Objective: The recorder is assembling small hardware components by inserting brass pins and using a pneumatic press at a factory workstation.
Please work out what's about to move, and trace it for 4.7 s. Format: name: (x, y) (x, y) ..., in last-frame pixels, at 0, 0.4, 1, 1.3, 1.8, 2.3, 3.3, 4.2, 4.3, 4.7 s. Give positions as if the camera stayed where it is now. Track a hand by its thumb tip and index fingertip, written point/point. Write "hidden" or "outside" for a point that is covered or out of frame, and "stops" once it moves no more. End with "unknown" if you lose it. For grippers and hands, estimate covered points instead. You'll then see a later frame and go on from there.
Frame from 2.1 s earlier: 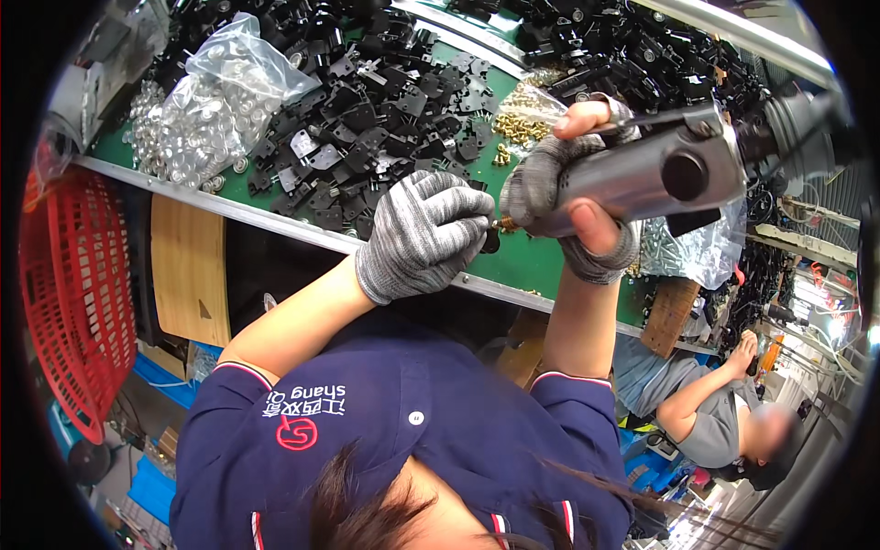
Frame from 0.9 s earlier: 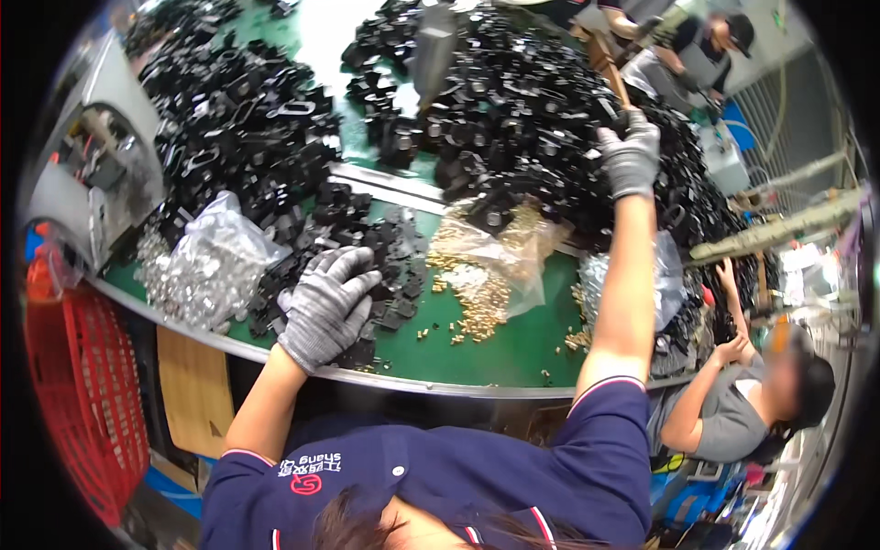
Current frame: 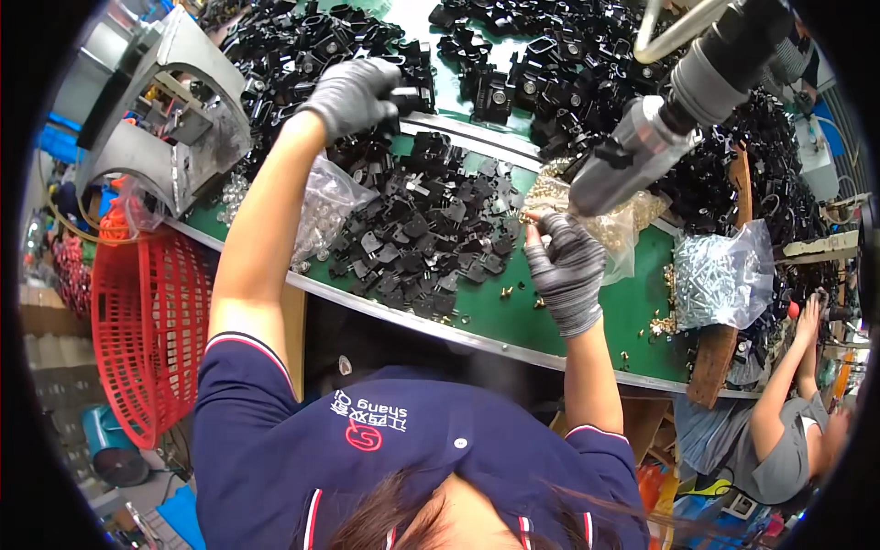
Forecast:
silver pneumatic screwdriver: (633, 151) (633, 151) (633, 151) (633, 151) (633, 151) (633, 151) hidden hidden hidden (681, 205)
black metal latch assembly: (403, 96) (458, 254) (495, 301) (498, 305) (511, 306) (510, 313) stops
left hand: (383, 117)/(386, 95) (445, 239)/(448, 210) (467, 313)/(470, 282) (464, 316)/(472, 280) (494, 302)/(504, 280) (494, 312)/(512, 300) (498, 319)/(509, 308) (503, 317)/(507, 310) stops
right hand: (520, 237)/(523, 212) (467, 279)/(476, 230) (523, 276)/(524, 264) (505, 243)/(506, 233) (522, 290)/(521, 295) (523, 249)/(520, 237) (529, 299)/(525, 298) (498, 124)/(564, 59) (506, 42)/(552, 23) (576, 212)/(598, 148)

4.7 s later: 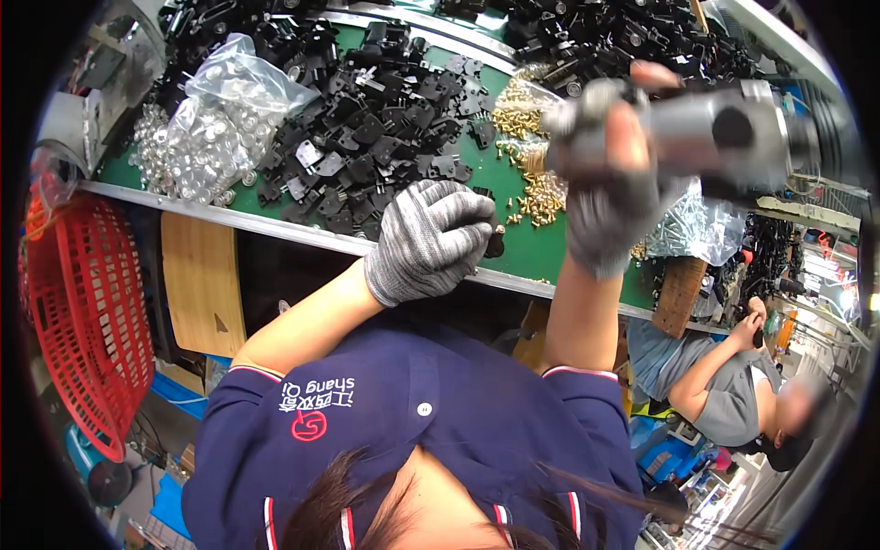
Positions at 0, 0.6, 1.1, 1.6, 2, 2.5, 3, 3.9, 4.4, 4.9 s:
silver pneumatic screwdriver: (694, 135) (645, 177) (641, 175) (650, 108) stops
black metal latch assembly: (490, 238) (489, 239) (488, 239) (465, 227) (644, 101) hidden hidden hidden hidden hidden
black metal latch assembly: hidden hidden hidden hidden outside outside outside (456, 139) (502, 275) (508, 275)
small black metal plate: hidden hidden hidden hidden hidden hidden hidden (485, 132) (485, 132) (510, 140)
left hand: (483, 240)/(487, 233) (480, 239)/(488, 231) (478, 238)/(484, 232) (471, 234)/(480, 213) (407, 159)/(415, 144) outside outside (477, 316)/(524, 305) (469, 268)/(503, 238) (465, 260)/(494, 239)
right hand: (617, 114)/(633, 50) (572, 179)/(586, 118) (548, 191)/(562, 132) (487, 231)/(511, 164) (643, 119)/(660, 100) (568, 92)/(567, 70) (507, 168)/(509, 138) (497, 270)/(476, 242) (491, 136)/(497, 121) (501, 158)/(509, 137)

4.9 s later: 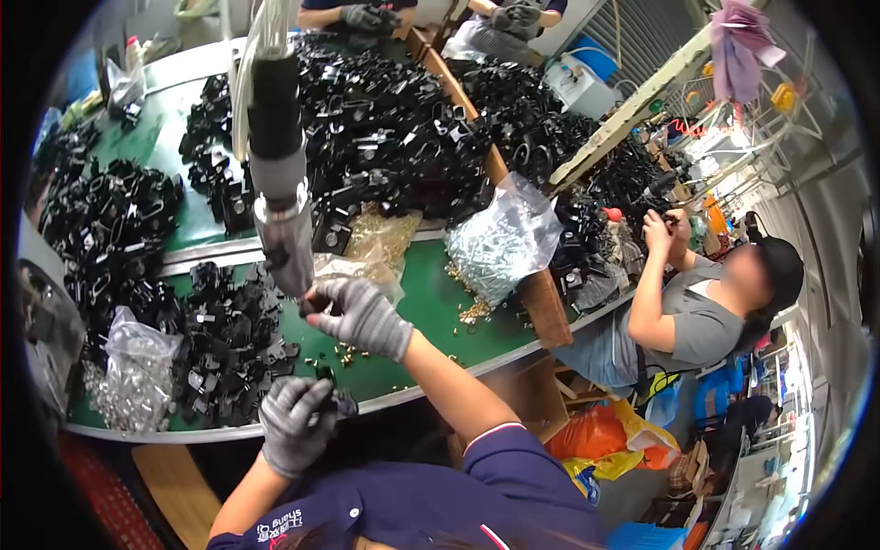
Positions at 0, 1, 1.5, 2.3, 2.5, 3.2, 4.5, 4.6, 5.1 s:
silver pneumatic screwdriver: (285, 220) (285, 220) (285, 220) (285, 220) (285, 220) (285, 220) (283, 177) (327, 146) (394, 276)
black metal latch assembly: (338, 403) (315, 380) (325, 367) (315, 385) (316, 379) (318, 381) (315, 387) stops
small black metal plate: (308, 307) (318, 367) hidden hidden hidden hidden hidden hidden hidden
left hand: (327, 406)/(329, 382) (317, 390)/(313, 372) (313, 378)/(309, 367) (315, 387)/(311, 377) (320, 382)/(314, 371) stops
right hand: (311, 323)/(310, 303) (321, 384)/(312, 364) (342, 382)/(331, 351) (339, 358)/(335, 339) (329, 317)/(326, 310) (320, 369)/(321, 368) (296, 140)/(262, 143) (279, 220)/(258, 188) (310, 323)/(309, 265)

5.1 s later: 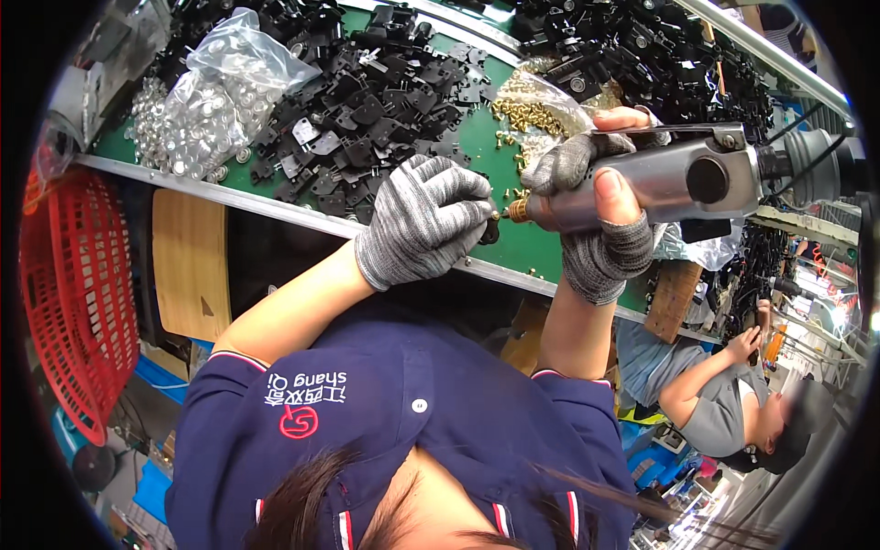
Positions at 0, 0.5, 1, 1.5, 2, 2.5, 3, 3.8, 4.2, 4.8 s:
silver pneumatic screwdriver: (660, 183) (646, 178) (688, 168) outside stops
black metal latch assembly: (485, 228) (484, 227) (483, 221) (683, 86) hidden hidden hidden hidden hidden hidden
black metal latch assembly: hidden hidden hidden hidden hidden outside outside (485, 216) (498, 229) (514, 230)
small black metal plate: hidden hidden hidden hidden (491, 103) (508, 158) (521, 208) (492, 208) (506, 207) (535, 204)
left hand: (478, 223)/(484, 211) (478, 222)/(484, 212) (468, 219)/(477, 202) (412, 123)/(429, 93) (477, 104)/(490, 84) outside outside (450, 227)/(467, 215) (482, 226)/(499, 212) (509, 243)/(536, 214)
right hand: (594, 165)/(623, 102) (568, 170)/(581, 111) (564, 189)/(583, 105) (676, 100)/(699, 89) (507, 133)/(512, 96) (481, 209)/(480, 190) (528, 201)/(523, 189) (503, 225)/(505, 206) (512, 225)/(517, 212) (538, 209)/(540, 186)

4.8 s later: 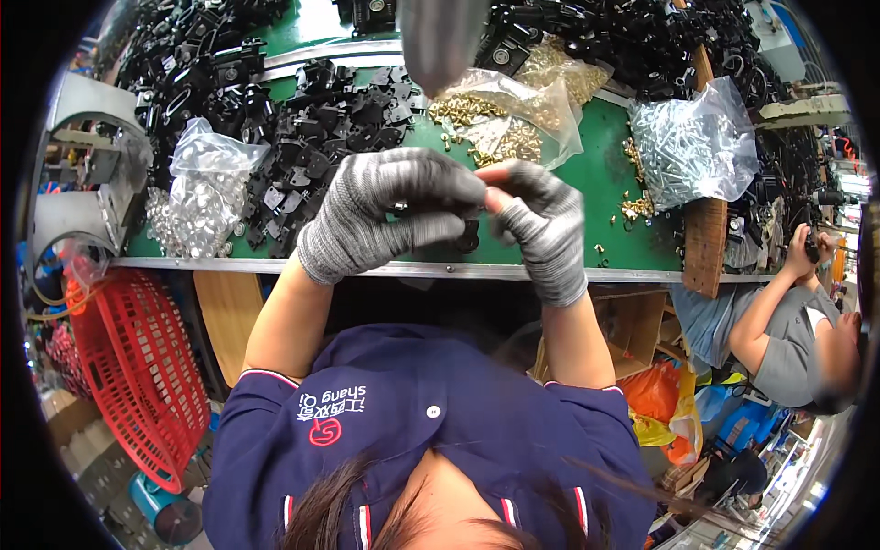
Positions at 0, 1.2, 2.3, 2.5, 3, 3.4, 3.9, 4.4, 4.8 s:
silver pneumatic screwdriver: (440, 39) hidden hidden hidden outside (565, 72) (548, 77) (550, 106) (526, 49)
left hand: (455, 245)/(470, 208) (437, 237)/(436, 223) (442, 235)/(441, 227) (444, 233)/(443, 227) (447, 241)/(443, 235) stops
right hand: (488, 200)/(488, 177) (474, 240)/(472, 235) (421, 19)/outside outside outside (430, 109)/(448, 46) (433, 135)/(455, 69) (438, 143)/(451, 78) (448, 155)/(446, 124)

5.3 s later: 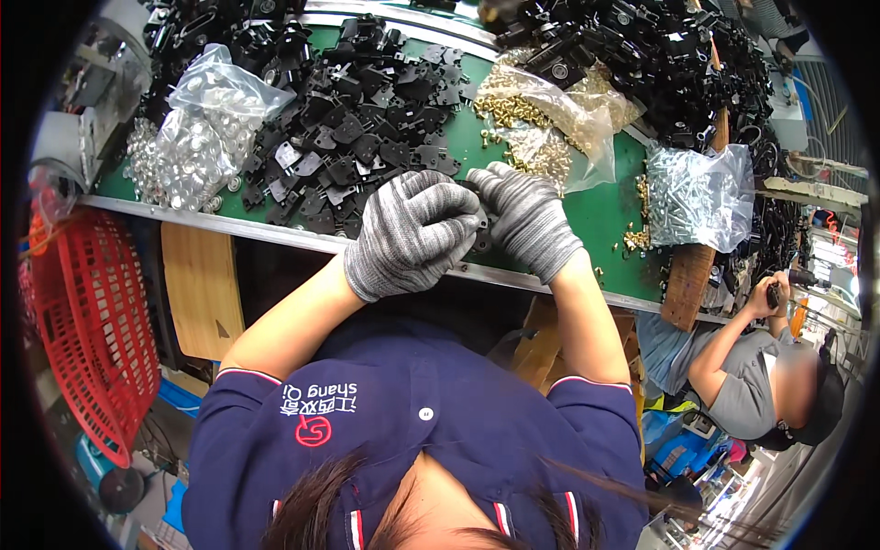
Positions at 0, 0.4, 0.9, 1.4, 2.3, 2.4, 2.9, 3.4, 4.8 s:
silver pneumatic screwdriver: (604, 78) (604, 78) (604, 78) (604, 78) (639, 173) (635, 170) (632, 155) (656, 112) (639, 15)
black metal latch assembly: (478, 230) (478, 232) (478, 237) (476, 235) (477, 236) (476, 237) (476, 238) (448, 231) (463, 241)
left hand: (468, 236)/(473, 227) (467, 233)/(473, 222) (464, 236)/(471, 225) (462, 233)/(472, 222) (466, 236)/(472, 227) (466, 237)/(471, 228) (465, 238)/(468, 233) (445, 226)/(452, 210) (437, 254)/(474, 194)
right hand: (478, 204)/(473, 182) (482, 199)/(482, 189) (483, 223)/(483, 223) (556, 143)/(607, 72) (532, 175)/(574, 98) (529, 174)/(569, 97) (531, 183)/(542, 100) (482, 201)/(499, 120) (485, 267)/(489, 211)

